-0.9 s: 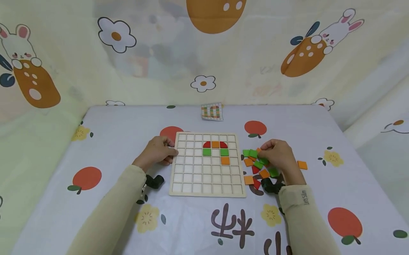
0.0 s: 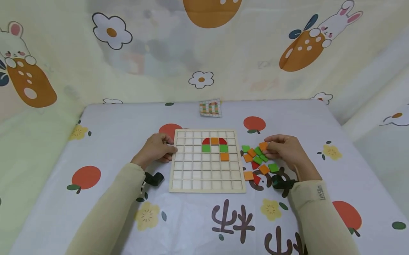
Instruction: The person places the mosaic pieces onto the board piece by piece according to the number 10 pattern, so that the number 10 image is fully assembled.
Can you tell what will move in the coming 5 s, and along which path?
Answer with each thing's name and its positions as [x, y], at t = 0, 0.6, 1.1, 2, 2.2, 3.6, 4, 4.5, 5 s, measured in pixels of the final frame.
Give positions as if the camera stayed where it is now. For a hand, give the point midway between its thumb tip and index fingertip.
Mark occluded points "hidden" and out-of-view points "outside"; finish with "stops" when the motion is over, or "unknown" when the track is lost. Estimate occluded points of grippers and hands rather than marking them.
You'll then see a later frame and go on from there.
orange square tile: [263, 146] [240, 146] [223, 150] [208, 156] stops
green square tile: [258, 151] [258, 151] [258, 151] [258, 151] [258, 151] [258, 151] [258, 151] [257, 152] [246, 153]
right hand: [269, 141] [246, 142] [230, 146] [217, 151] [215, 152] [247, 142] [261, 149] [262, 147] [253, 147]

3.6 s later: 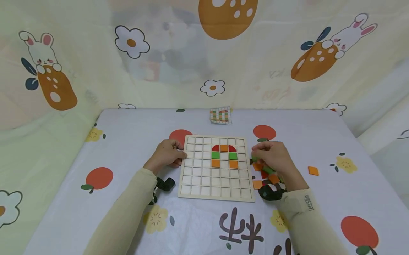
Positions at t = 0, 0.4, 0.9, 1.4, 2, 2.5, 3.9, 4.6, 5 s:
green square tile: [268, 160] [268, 160] [268, 159] [257, 160] [238, 168] [235, 170] stops
right hand: [256, 150] [271, 157] [272, 156] [263, 155] [245, 163] [243, 165] [241, 167] [264, 157] [279, 161]

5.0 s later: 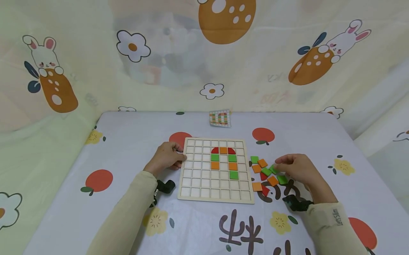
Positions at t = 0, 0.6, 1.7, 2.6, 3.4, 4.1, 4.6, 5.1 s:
green square tile: [274, 169] [272, 170] [271, 171] [233, 166] [216, 172] stops
right hand: [278, 163] [277, 166] [273, 168] [240, 162] [224, 168] [224, 168] [232, 162] [261, 153]

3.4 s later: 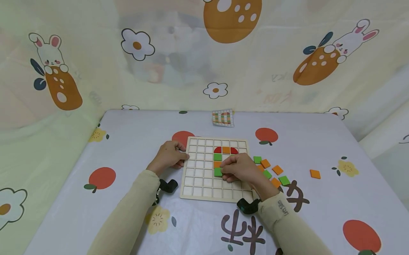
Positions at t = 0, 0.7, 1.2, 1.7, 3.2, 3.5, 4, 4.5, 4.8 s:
orange square tile: [265, 164] [265, 164] [265, 164] hidden [261, 164] [255, 165] [247, 168] [241, 172] [237, 175]
right hand: [227, 168] [226, 168] [235, 162] [264, 153] [266, 159] [262, 160] [254, 163] [248, 166] [245, 169]

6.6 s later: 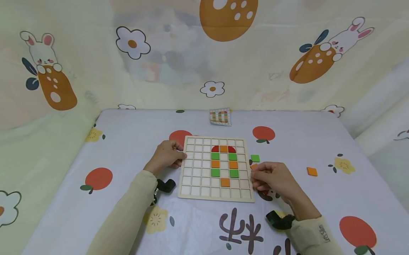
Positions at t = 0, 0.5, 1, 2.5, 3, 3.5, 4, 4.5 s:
red quarter-circle tile: hidden [265, 186] [266, 188] [223, 182] [217, 181] stops
right hand: [255, 172] [269, 185] [272, 188] [230, 177] [225, 176] [223, 177] [226, 175] [258, 171]

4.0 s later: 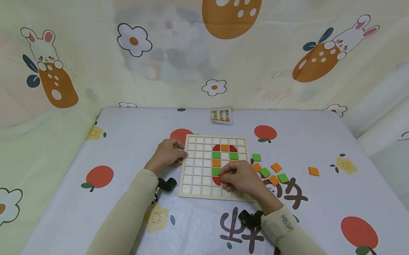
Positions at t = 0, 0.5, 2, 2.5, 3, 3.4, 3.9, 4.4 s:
red quarter-circle tile: hidden hidden [263, 174] [261, 173] [260, 177] [249, 178] [239, 181] [236, 181]
right hand: [227, 175] [260, 171] [270, 176] [268, 174] [264, 171] [255, 172] [246, 175] [243, 176]

